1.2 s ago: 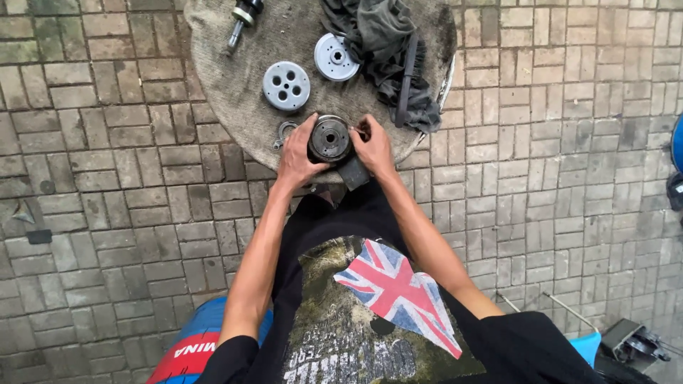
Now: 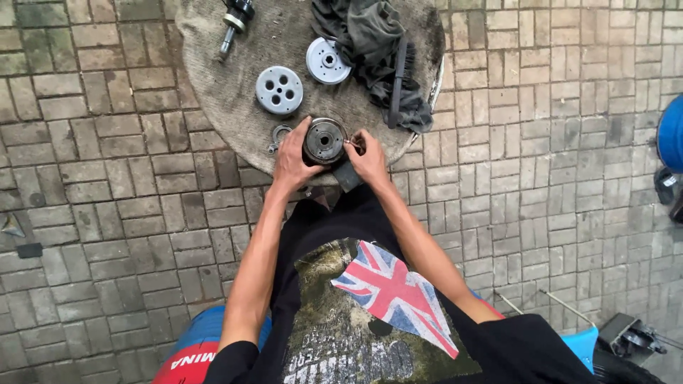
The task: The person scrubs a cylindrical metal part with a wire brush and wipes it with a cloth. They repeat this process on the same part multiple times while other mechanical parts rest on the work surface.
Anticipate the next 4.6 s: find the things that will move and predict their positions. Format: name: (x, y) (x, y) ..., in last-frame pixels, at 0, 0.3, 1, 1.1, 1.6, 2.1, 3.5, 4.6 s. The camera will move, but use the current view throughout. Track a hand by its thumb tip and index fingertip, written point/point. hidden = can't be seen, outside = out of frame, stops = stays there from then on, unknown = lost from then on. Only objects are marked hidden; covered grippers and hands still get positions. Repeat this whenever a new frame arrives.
small thin metal pick tool: (353, 143) (352, 131) (355, 142) (353, 133) (355, 125) (354, 134) stops
right hand: (347, 140)/(352, 141) (344, 131)/(350, 131) (346, 136)/(352, 136) (345, 131)/(351, 132) (345, 127)/(351, 126) (347, 138)/(351, 134) stops

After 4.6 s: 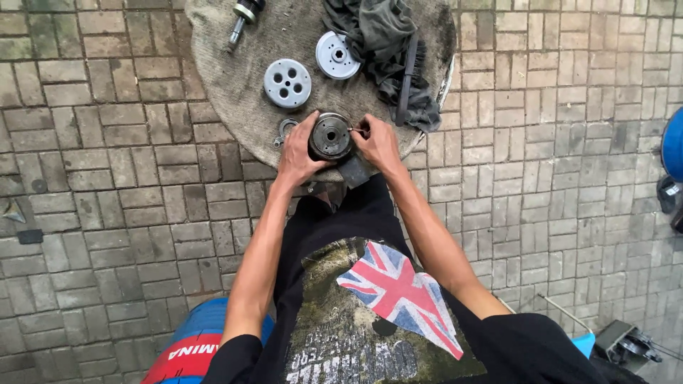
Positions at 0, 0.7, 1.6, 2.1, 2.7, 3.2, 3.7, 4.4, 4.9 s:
small thin metal pick tool: (357, 130) (350, 113) (350, 112) (351, 112) (357, 115) (359, 122) (357, 124) (356, 117) (355, 117)
right hand: (353, 132)/(358, 131) (346, 116)/(354, 114) (346, 115)/(352, 114) (346, 118)/(352, 114) (349, 121)/(357, 117) (350, 126)/(355, 124) (350, 126)/(355, 124) (348, 119)/(353, 118) (348, 118)/(352, 118)

